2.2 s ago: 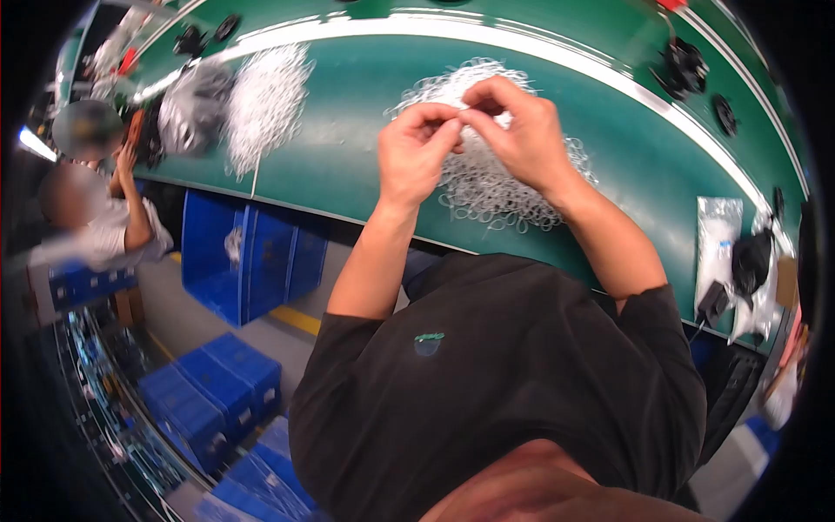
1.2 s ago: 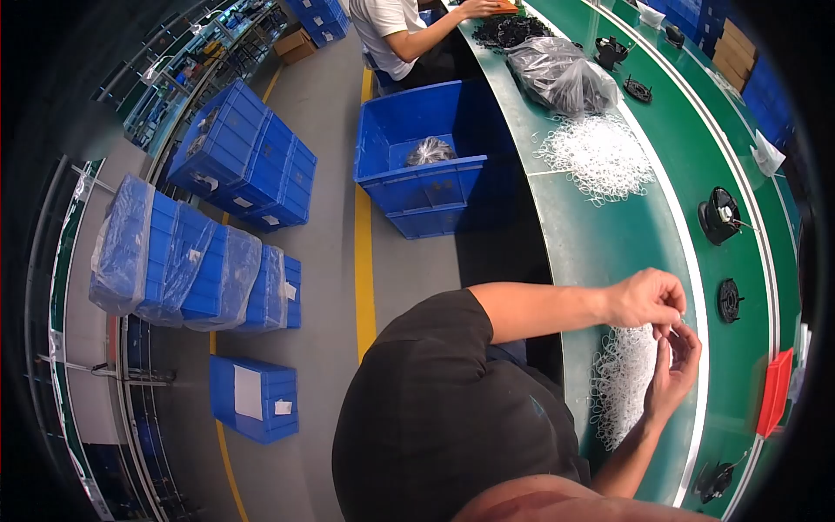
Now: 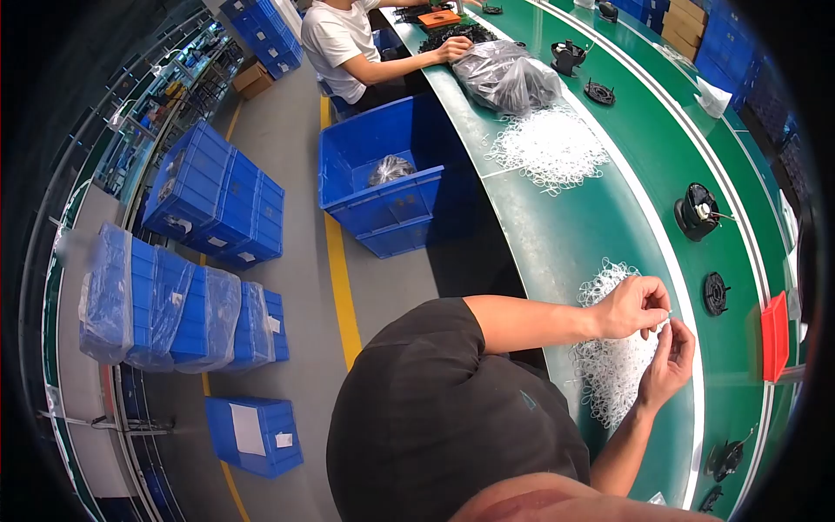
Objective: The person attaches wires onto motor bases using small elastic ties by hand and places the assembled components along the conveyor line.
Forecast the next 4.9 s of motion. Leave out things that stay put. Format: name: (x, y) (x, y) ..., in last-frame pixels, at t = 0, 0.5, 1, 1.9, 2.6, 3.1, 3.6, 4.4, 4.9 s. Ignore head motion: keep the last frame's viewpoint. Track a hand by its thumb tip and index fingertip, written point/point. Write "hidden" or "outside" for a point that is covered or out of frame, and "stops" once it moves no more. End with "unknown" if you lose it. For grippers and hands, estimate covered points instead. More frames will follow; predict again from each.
black round motor base with wires: (698, 210) (698, 210) (698, 210) (698, 210) (698, 210) (698, 210) (698, 210) (706, 343) (659, 403)
small white elastic tie: (669, 317) (665, 319) (667, 328) (660, 319) (663, 343) (667, 353) hidden hidden hidden
left hand: (663, 316)/(662, 312) (667, 305)/(666, 302) (664, 316)/(665, 311) (652, 319)/(649, 318) (650, 346)/(657, 338) (658, 360)/(662, 356) (712, 316)/(707, 318) (727, 357)/(724, 360) (688, 410)/(685, 404)
right hand: (669, 329)/(673, 321) (669, 332)/(676, 326) (672, 341)/(675, 336) (660, 325)/(662, 323) (664, 347)/(672, 343) (673, 355)/(675, 350) (688, 399)/(692, 392) (729, 411)/(722, 405) (717, 430)/(712, 420)

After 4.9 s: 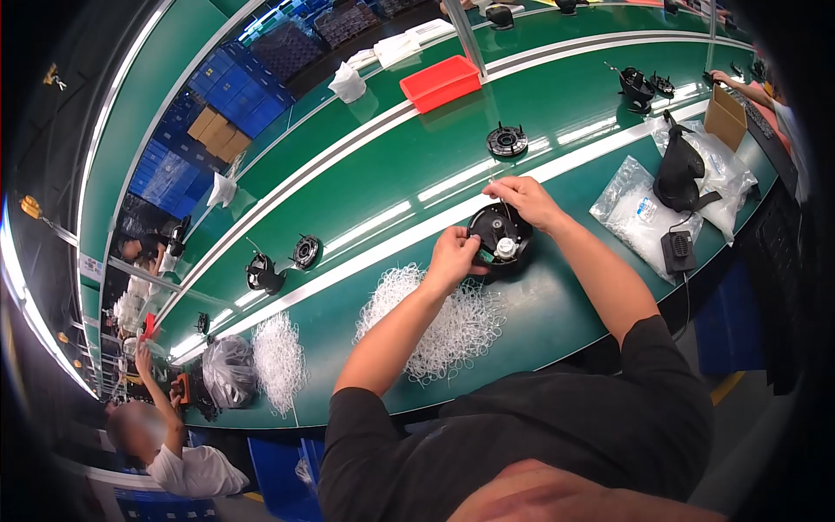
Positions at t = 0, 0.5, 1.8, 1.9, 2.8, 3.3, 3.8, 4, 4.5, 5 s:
black round motor base with wires: (500, 240) (500, 252) (497, 251) (497, 251) (497, 251) (497, 251) (497, 251) (493, 252) (473, 255) (353, 310)
left hand: (477, 235)/(475, 236) (482, 257)/(477, 258) (460, 212)/(458, 207) (463, 214)/(461, 211) (472, 236)/(467, 236) (469, 242)/(465, 236) (459, 237)/(446, 233) (480, 254)/(466, 255) (450, 252)/(454, 256) (349, 286)/(360, 281)
right hand: (492, 186)/(487, 194) (493, 178)/(485, 193) (469, 211)/(469, 213) (469, 211)/(468, 211) (487, 216)/(486, 216) (484, 227)/(483, 224) (483, 213)/(475, 205) (502, 181)/(493, 181) (512, 204)/(506, 193) (514, 203)/(508, 190)

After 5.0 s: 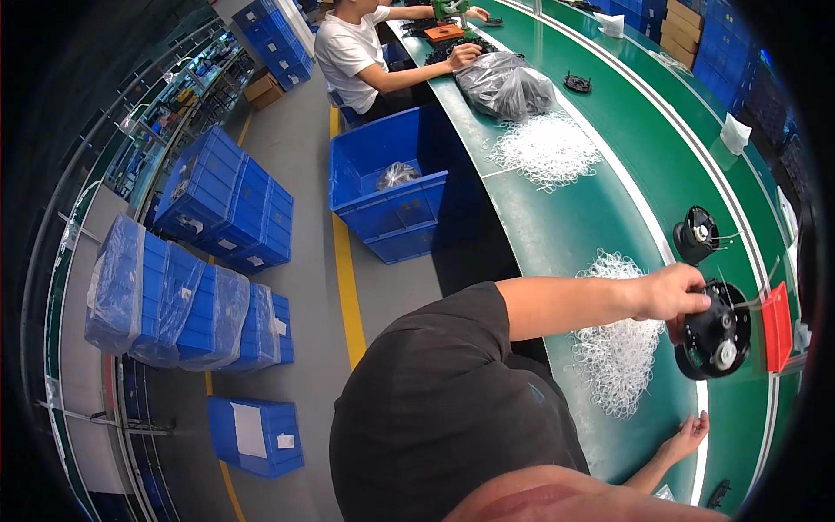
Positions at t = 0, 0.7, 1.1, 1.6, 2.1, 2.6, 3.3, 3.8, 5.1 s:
black round motor base with wires: (711, 331) (767, 265) (742, 244) (777, 391) stops
black round motor base with wires: (697, 234) (697, 234) (697, 234) (731, 295) (734, 373) (712, 396) (694, 423) (704, 441) (704, 441)
left hand: (706, 301)/(702, 305) (689, 165)/(688, 174) (687, 178)/(684, 182) (714, 262)/(710, 258) (713, 330)/(718, 321) (700, 369)/(702, 363) (689, 393)/(696, 379) unknown
right hand: (694, 417)/(703, 412) (692, 415)/(698, 412) (692, 414)/(699, 412) (702, 415)/(701, 409) (727, 384)/(726, 387) (728, 404)/(725, 405) (726, 440)/(722, 434) (722, 440)/(721, 436) (716, 421)/(719, 409)

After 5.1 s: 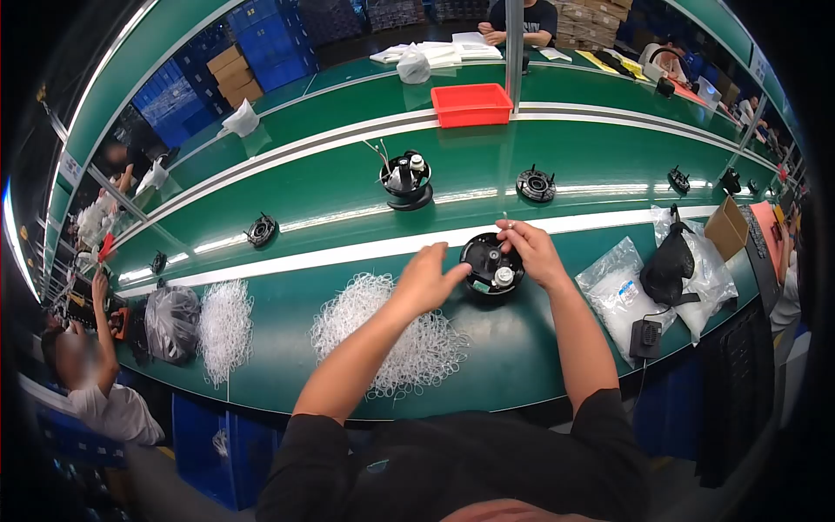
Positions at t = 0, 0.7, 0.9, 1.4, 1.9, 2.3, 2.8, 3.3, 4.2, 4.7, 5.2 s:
small white elastic tie: hidden hidden hidden hidden hidden (457, 277) (468, 233) (485, 240) hidden hidden hidden
left hand: (462, 267)/(444, 244) (435, 256)/(428, 258) (446, 298)/(438, 288) (449, 323)/(445, 319) (449, 292)/(451, 294) (452, 279)/(455, 274) (462, 235)/(461, 229) (482, 244)/(482, 237) (485, 265)/(482, 262) (479, 264)/(474, 264) (473, 262)/(461, 250)
right hand: (508, 232)/(498, 225) (514, 230)/(501, 231) (513, 235)/(500, 234) (512, 237)/(499, 235) (509, 240)/(497, 237) (504, 244)/(495, 242) (490, 246)/(486, 246) (490, 249)/(485, 251) (505, 229)/(496, 235) (491, 264)/(490, 255) (496, 265)/(494, 248)

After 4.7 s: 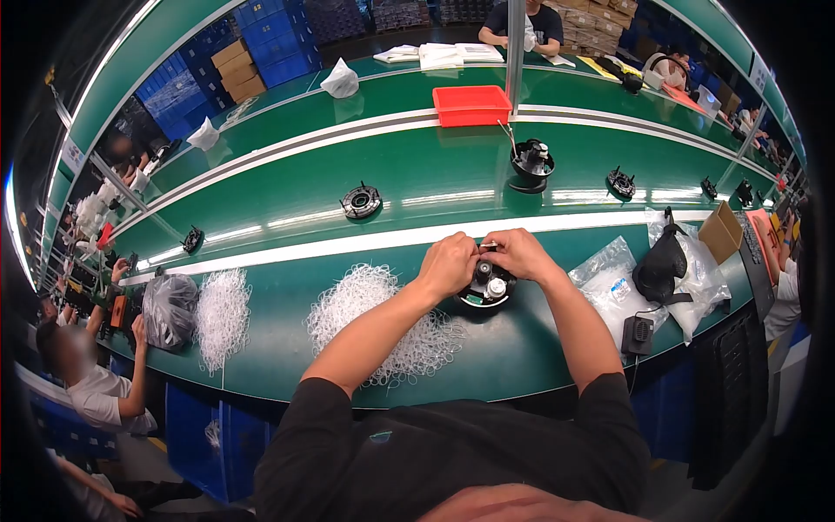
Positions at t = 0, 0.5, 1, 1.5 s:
black round motor base with wires: (484, 281) (484, 281) (474, 192) (453, 185)
left hand: (474, 256)/(469, 255) (468, 253)/(457, 243) (459, 188)/(460, 195) (393, 220)/(389, 215)
right hand: (486, 256)/(485, 248) (490, 257)/(489, 241) (516, 232)/(517, 228) (513, 232)/(511, 233)

